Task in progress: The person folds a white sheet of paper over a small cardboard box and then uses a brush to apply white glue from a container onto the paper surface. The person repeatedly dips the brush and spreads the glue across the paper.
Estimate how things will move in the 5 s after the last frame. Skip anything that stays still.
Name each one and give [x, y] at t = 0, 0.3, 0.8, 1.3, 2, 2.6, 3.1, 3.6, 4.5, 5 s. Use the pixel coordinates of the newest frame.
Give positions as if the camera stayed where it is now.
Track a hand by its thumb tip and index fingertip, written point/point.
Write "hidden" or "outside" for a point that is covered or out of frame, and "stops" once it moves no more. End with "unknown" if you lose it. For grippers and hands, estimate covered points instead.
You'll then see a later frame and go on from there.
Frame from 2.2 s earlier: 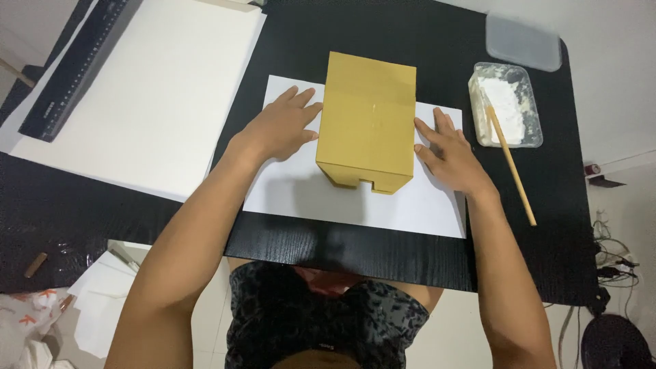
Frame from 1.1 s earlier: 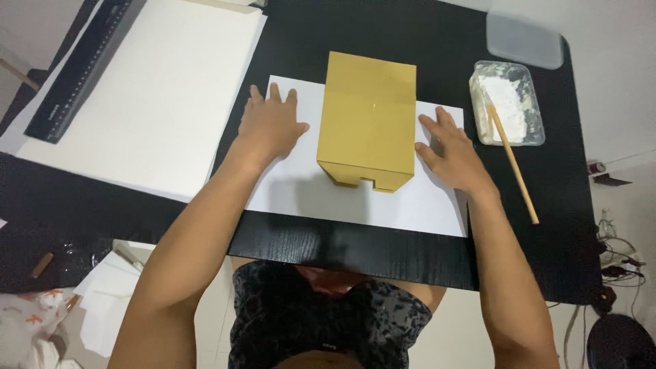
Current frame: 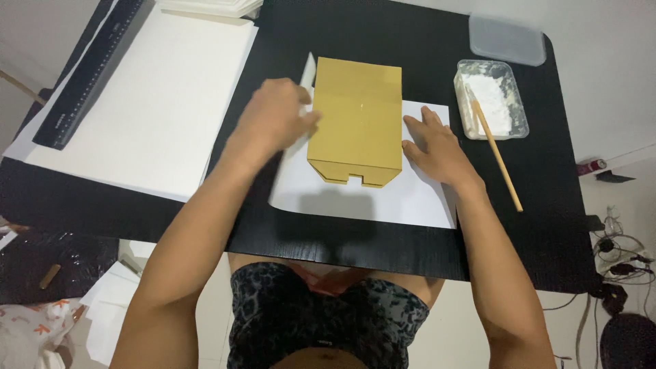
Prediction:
white paper sheet: [364, 192] [378, 191] [380, 191] [381, 191] [376, 182] [376, 174] [380, 170] [376, 168] [368, 167] [366, 167]
yellow cardboard box: [357, 121] [357, 121] [357, 121] [360, 118] [351, 127] [347, 127] [349, 126] [347, 126] stops
left hand: [313, 114]/[306, 104] [364, 143]/[349, 129] [381, 149]/[369, 123] [350, 139]/[355, 129] [342, 152]/[347, 146] [344, 159]/[347, 150] [346, 163]/[348, 148] [337, 158]/[341, 141] [338, 158]/[346, 138] [339, 158]/[347, 137]
right hand: [402, 143]/[406, 118] [404, 143]/[405, 118] [402, 142]/[403, 119] [403, 142]/[403, 119] [407, 137]/[392, 115] [404, 133]/[428, 97] [430, 132]/[454, 87] [404, 145]/[413, 144] [361, 171]/[366, 170] [353, 171]/[361, 164]

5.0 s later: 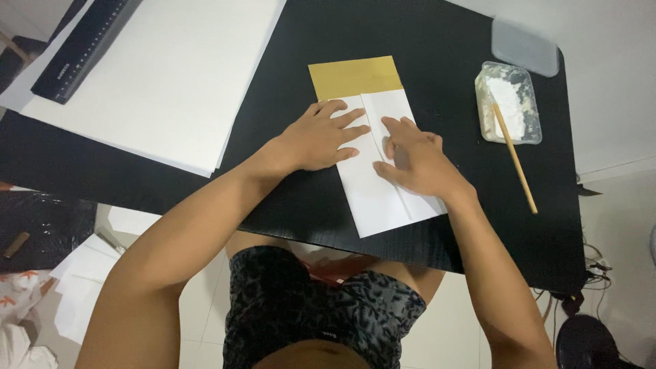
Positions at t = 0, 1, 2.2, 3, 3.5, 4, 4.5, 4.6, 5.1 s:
yellow cardboard box: [368, 119] [366, 117] [367, 114] [365, 108] [364, 108] [366, 108] [366, 110] [361, 113] [346, 126]
left hand: [360, 150]/[368, 130] [356, 147]/[375, 133] [358, 145]/[372, 132] [359, 146]/[350, 114] [359, 142]/[347, 117] [344, 249]/[369, 214] [347, 180]/[355, 171] [343, 174]/[349, 160] [345, 174]/[348, 164]
right hand: [377, 165]/[384, 159] [384, 158]/[407, 129] [413, 143]/[416, 115] [373, 131]/[380, 101] [371, 135]/[372, 107] [371, 134]/[374, 107] [373, 135]/[374, 107] [369, 142]/[367, 112] [407, 174]/[393, 127]

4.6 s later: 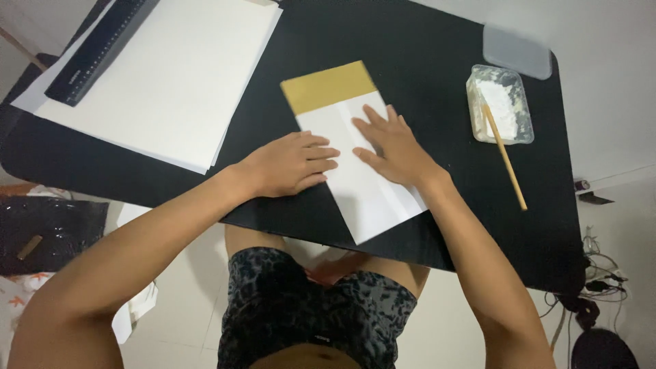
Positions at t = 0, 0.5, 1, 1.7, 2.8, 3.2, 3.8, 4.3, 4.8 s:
white paper sheet: [364, 164] [361, 173] [380, 179] [381, 179] [378, 162] stops
yellow cardboard box: [346, 122] [332, 134] [339, 137] [349, 148] [344, 150] [346, 153] [342, 164] [343, 162] [343, 158]
wooden glue brush: [501, 150] [501, 150] [501, 150] [546, 139] [603, 79] [585, 80] [579, 73] [579, 74] [602, 75]
left hand: [329, 180]/[337, 167] [332, 180]/[335, 171] [349, 171]/[370, 127] [356, 172]/[370, 126] [353, 174]/[360, 126] [358, 175]/[362, 126] [354, 182]/[354, 134] [355, 181]/[362, 124] [357, 179]/[357, 131]
right hand: [353, 149]/[353, 121] [391, 180]/[377, 135] [475, 143]/[491, 126] [535, 142]/[542, 131] [581, 89]/[575, 97] [558, 98]/[556, 101] [552, 92]/[547, 97] [555, 96]/[552, 99] [579, 95]/[572, 99]

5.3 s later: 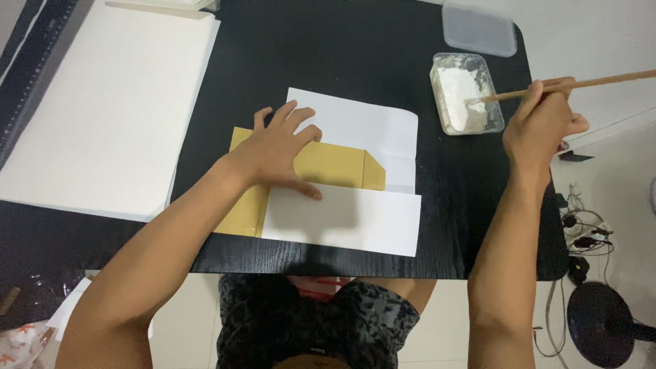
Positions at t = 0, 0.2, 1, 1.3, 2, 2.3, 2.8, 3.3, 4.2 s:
wooden glue brush: [562, 87] [574, 88] [575, 86] [573, 83] [468, 84] [407, 77] [391, 84] [404, 94] [435, 103]
left hand: [322, 201]/[316, 144] [319, 200]/[315, 142] [321, 199]/[318, 140] [325, 200]/[318, 143] [323, 201]/[316, 126] [325, 205]/[319, 130] stops
right hand: [541, 83]/[529, 92] [552, 83]/[537, 93] [546, 84]/[536, 93] [545, 82]/[540, 87] [448, 75]/[444, 79] [386, 72]/[381, 77] [372, 79]/[367, 82] [381, 88]/[377, 90] [411, 99]/[407, 97]

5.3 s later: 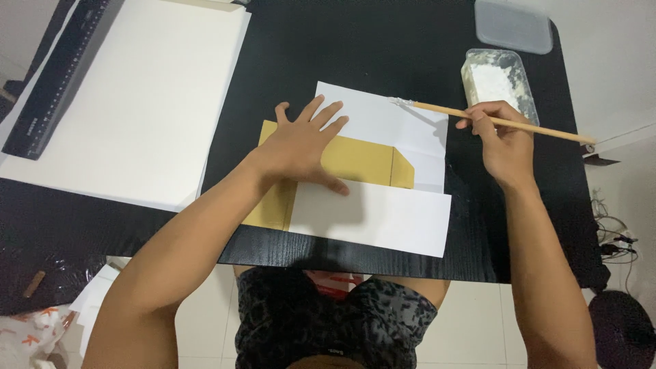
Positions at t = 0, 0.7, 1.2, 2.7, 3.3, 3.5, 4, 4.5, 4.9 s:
wooden glue brush: [493, 120] [523, 130] [544, 137] [601, 91] [420, 60] [410, 61] [420, 71] [597, 87] [607, 89]
left hand: [352, 197]/[346, 122] [351, 195]/[347, 116] [349, 194]/[347, 115] [346, 193]/[339, 135] [343, 198]/[339, 138] [344, 197]/[340, 138] [344, 197]/[340, 138] [342, 196]/[341, 136] [343, 194]/[335, 137]
right hand: [473, 110]/[464, 111] [500, 121]/[494, 123] [518, 127]/[514, 125] [577, 83]/[569, 89] [393, 58]/[389, 65] [383, 57]/[381, 64] [394, 68]/[390, 75] [591, 82]/[581, 92] [582, 85]/[581, 81]

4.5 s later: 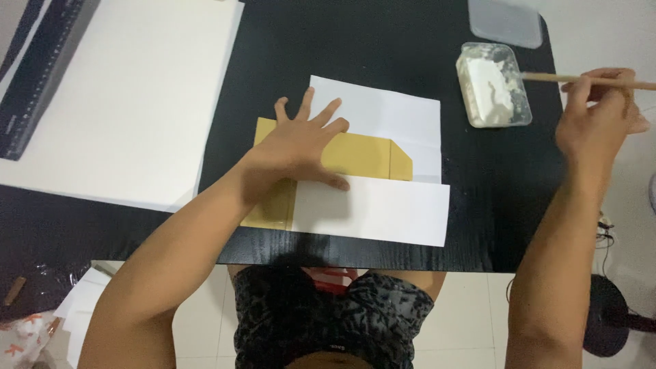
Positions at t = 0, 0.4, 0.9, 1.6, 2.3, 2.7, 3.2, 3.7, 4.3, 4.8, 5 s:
wooden glue brush: [594, 81] [603, 83] [584, 75] [561, 79] [557, 80] [582, 84] [579, 77] [591, 77] [583, 78] [590, 82] [591, 83]
right hand: [589, 76]/[579, 86] [579, 79]/[578, 75] [557, 76]/[547, 75] [540, 74]/[530, 73] [532, 74]/[529, 71] [561, 84]/[562, 78] [560, 81]/[550, 77] [577, 81]/[563, 83] [556, 87]/[545, 84] [565, 86]/[558, 81] [576, 88]/[566, 83]

